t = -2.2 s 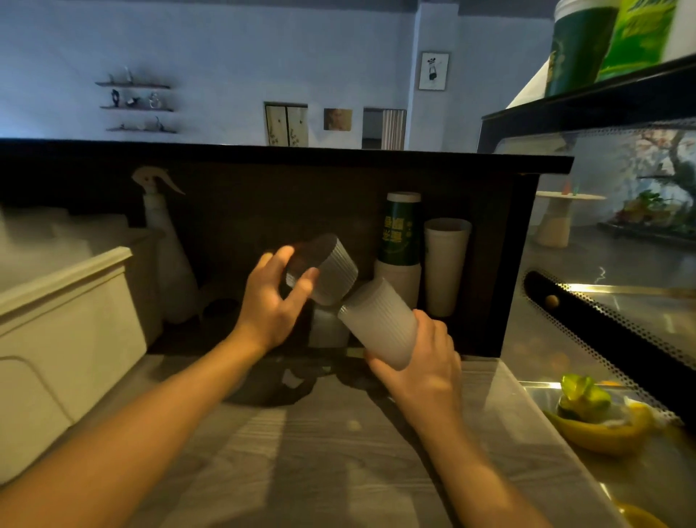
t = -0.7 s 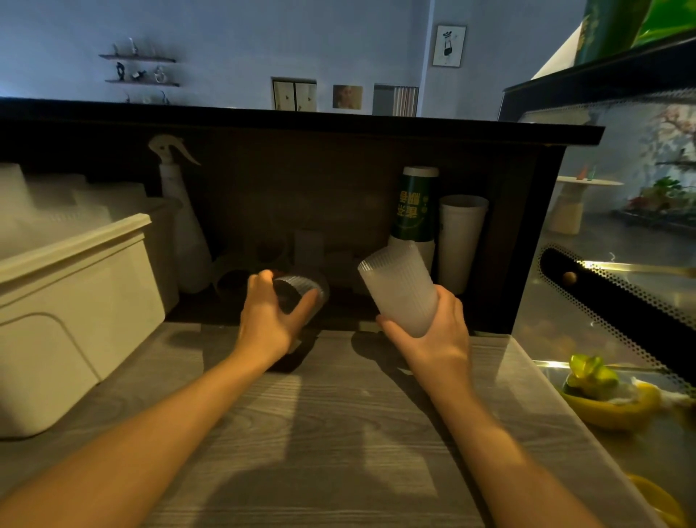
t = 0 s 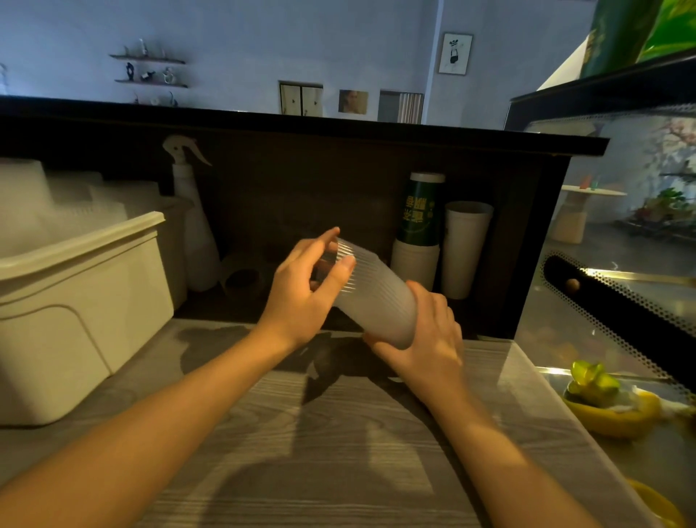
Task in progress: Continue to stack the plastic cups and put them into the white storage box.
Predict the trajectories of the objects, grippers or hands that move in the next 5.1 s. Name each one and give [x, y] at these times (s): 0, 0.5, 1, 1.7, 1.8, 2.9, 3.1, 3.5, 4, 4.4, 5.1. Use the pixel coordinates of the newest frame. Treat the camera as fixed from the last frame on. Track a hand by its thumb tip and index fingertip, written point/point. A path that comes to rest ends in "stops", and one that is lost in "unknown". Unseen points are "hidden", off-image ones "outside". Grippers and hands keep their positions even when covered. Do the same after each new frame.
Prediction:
stack of ribbed translucent plastic cups: [380, 302] [380, 309] [402, 294] [395, 294] [394, 294] [371, 304] [375, 302] [388, 292] [406, 286] [403, 286] [417, 282]
ribbed clear plastic cup: hidden hidden hidden hidden [304, 209] [336, 258] [343, 257] hidden hidden hidden hidden
ribbed clear plastic cup: [317, 248] [317, 248] [317, 248] [317, 248] [317, 248] [317, 248] [317, 248] [317, 248] [317, 248] [316, 251] [278, 229]
left hand: [347, 256]/[337, 224] [370, 288]/[363, 250] [327, 255]/[295, 237] [312, 213]/[271, 186] [311, 217]/[272, 187] [337, 260]/[315, 224] [350, 268]/[324, 237] [365, 299]/[349, 254] [316, 264]/[300, 229] [318, 262]/[311, 226] [280, 223]/[259, 223]
right hand: [365, 338]/[406, 280] [363, 343]/[399, 285] [384, 323]/[433, 280] [378, 324]/[424, 277] [378, 326]/[425, 278] [359, 338]/[400, 285] [361, 336]/[403, 284] [372, 327]/[419, 282] [386, 317]/[437, 283] [384, 317]/[435, 282] [390, 309]/[446, 280]

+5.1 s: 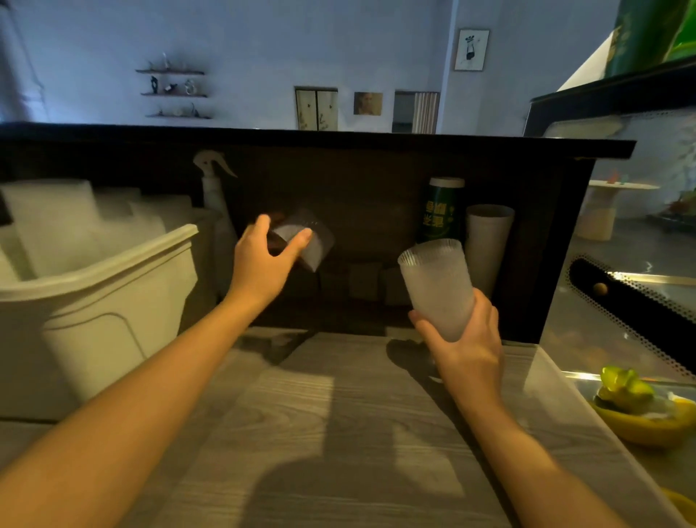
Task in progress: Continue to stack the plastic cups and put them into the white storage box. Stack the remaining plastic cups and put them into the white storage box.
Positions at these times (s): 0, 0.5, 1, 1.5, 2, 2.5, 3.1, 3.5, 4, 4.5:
stack of ribbed translucent plastic cups: [438, 287] [344, 318] [163, 275] outside outside hidden hidden hidden hidden hidden
ribbed clear plastic cup: [304, 241] [214, 282] outside hidden hidden hidden hidden hidden hidden hidden
left hand: [304, 233]/[284, 232] [238, 248]/[226, 232] [73, 210]/[118, 174] outside outside outside [7, 218]/outside [160, 187]/[155, 178] [289, 300]/[280, 292] [255, 297]/[229, 287]
right hand: [412, 315]/[467, 285] [337, 369]/[376, 296] [165, 339]/[210, 234] outside outside [21, 289]/[52, 275] outside/[29, 238] [255, 204]/[265, 198] [366, 291]/[378, 279] [358, 299]/[367, 259]

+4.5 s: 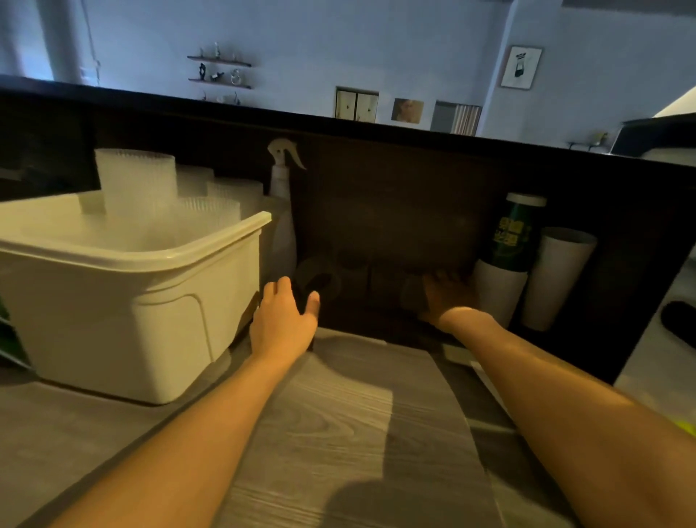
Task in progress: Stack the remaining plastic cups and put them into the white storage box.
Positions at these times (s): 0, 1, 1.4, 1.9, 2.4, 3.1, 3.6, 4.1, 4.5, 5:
ribbed clear plastic cup stack: [418, 294] [408, 317] [405, 344] [395, 357] [403, 354] [498, 352] [490, 347] [478, 343] [461, 339] [462, 331]
ribbed clear plastic cup: [319, 280] [321, 283] [340, 292] [389, 311] [411, 336] hidden hidden hidden hidden hidden
ribbed clear plastic cup: hidden hidden [444, 300] [444, 300] [444, 300] [444, 300] [435, 295] [435, 282] [459, 310] hidden
left hand: [315, 293]/[287, 279] [326, 289]/[297, 276] [347, 300]/[320, 285] [395, 329]/[366, 275] [416, 352]/[395, 293] [422, 299]/[406, 316] [448, 285]/[429, 283] [436, 282]/[406, 277] [468, 309]/[429, 278] [448, 301]/[431, 306]
right hand: [413, 308]/[426, 269] [394, 325]/[407, 276] [388, 348]/[415, 303] [373, 356]/[415, 310] [379, 353]/[421, 304] [472, 339]/[527, 310] [468, 335]/[522, 308] [454, 338]/[510, 305] [433, 347]/[467, 316] [437, 339]/[474, 309]

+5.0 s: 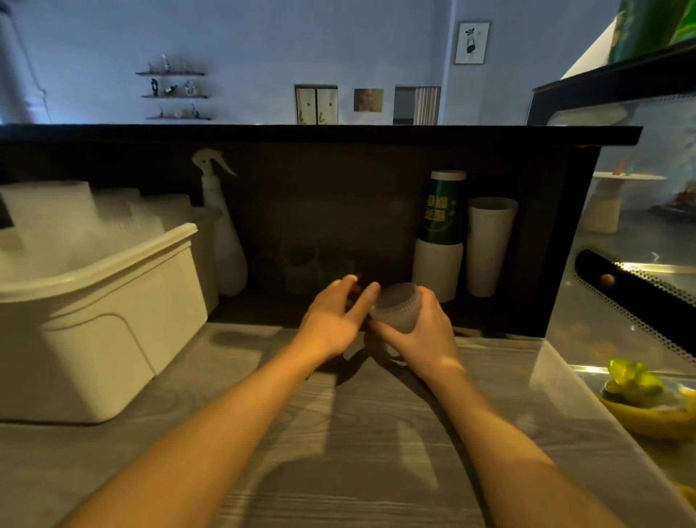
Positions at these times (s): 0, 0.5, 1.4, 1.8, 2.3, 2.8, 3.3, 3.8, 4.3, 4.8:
ribbed clear plastic cup stack: [396, 309] [396, 307] [391, 306] [385, 307] [382, 309] [396, 302] [403, 299] [404, 302] [381, 307] [373, 309]
ribbed clear plastic cup: [301, 272] [295, 268] [311, 254] [355, 268] [375, 302] hidden hidden hidden hidden hidden
ribbed clear plastic cup: [338, 268] [338, 268] [338, 268] [338, 268] [338, 268] [338, 268] [342, 277] [344, 272] [330, 281] [365, 302]
left hand: [375, 284]/[367, 290] [320, 256]/[286, 229] [315, 241]/[293, 233] [353, 252]/[351, 240] [386, 296]/[377, 269] [344, 283]/[325, 281] [364, 264]/[330, 260] [343, 278]/[317, 261] [333, 271]/[321, 264] [370, 303]/[360, 279]
right hand: [371, 321]/[406, 288] [371, 318]/[405, 289] [366, 320]/[402, 286] [363, 326]/[396, 280] [357, 333]/[383, 280] [369, 313]/[408, 286] [377, 304]/[414, 293] [377, 310]/[424, 289] [359, 328]/[397, 283] [351, 336]/[380, 282]

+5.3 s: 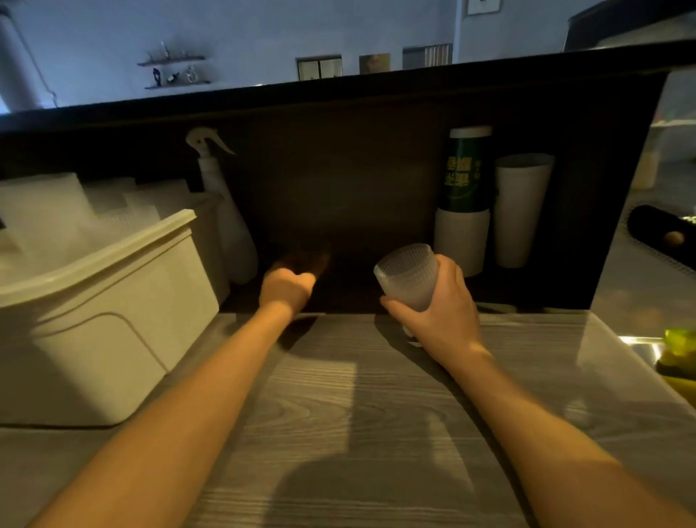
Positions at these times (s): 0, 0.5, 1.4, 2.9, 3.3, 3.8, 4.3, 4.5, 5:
ribbed clear plastic cup stack: [408, 278] [410, 275] [396, 282] [394, 283] [396, 283] [396, 285] [371, 294] [363, 304] [349, 298]
ribbed clear plastic cup: [312, 261] [332, 260] [320, 249] hidden hidden hidden hidden hidden hidden
ribbed clear plastic cup: hidden hidden hidden hidden [303, 256] [330, 248] [335, 254] [332, 270] [346, 287]
left hand: [322, 259]/[306, 262] [344, 249]/[313, 251] [309, 233]/[295, 232] [323, 236]/[295, 227] [328, 237]/[300, 223] [336, 236]/[318, 232] [346, 257]/[311, 231] [339, 272]/[306, 237] [342, 283]/[325, 259]
right hand: [383, 297]/[426, 256] [384, 294]/[429, 257] [374, 307]/[413, 256] [370, 308]/[409, 264] [372, 307]/[410, 265] [373, 309]/[411, 266] [349, 326]/[380, 263] [339, 335]/[368, 270] [324, 329]/[356, 266]

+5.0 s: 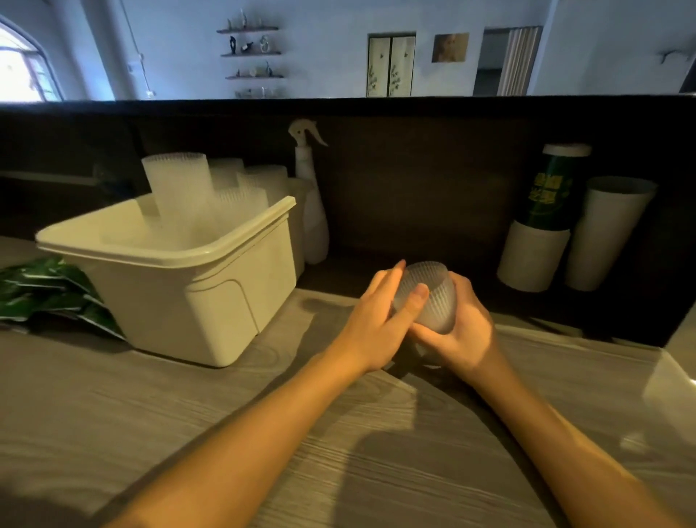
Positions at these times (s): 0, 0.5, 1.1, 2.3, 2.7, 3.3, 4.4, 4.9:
ribbed clear plastic cup stack: [426, 297] [323, 229] [267, 146] [236, 143] [199, 137] [156, 103] [193, 207] [193, 246]
ribbed translucent plastic cups: [177, 174] [177, 174] [177, 174] [164, 127] [141, 71] [154, 104] hidden hidden
left hand: [427, 285]/[405, 257] [312, 202]/[306, 181] [190, 161]/[138, 133] [169, 120]/[168, 131] [122, 38]/[127, 48] [152, 76]/[155, 60] [143, 166]/[161, 209] [173, 224]/[148, 236]
right hand: [403, 321]/[433, 269] [288, 254]/[333, 206] [223, 172]/[282, 125] [206, 161]/[254, 122] [161, 154]/[219, 120] [117, 137]/[177, 106] [178, 240]/[203, 189] [185, 269]/[195, 224]

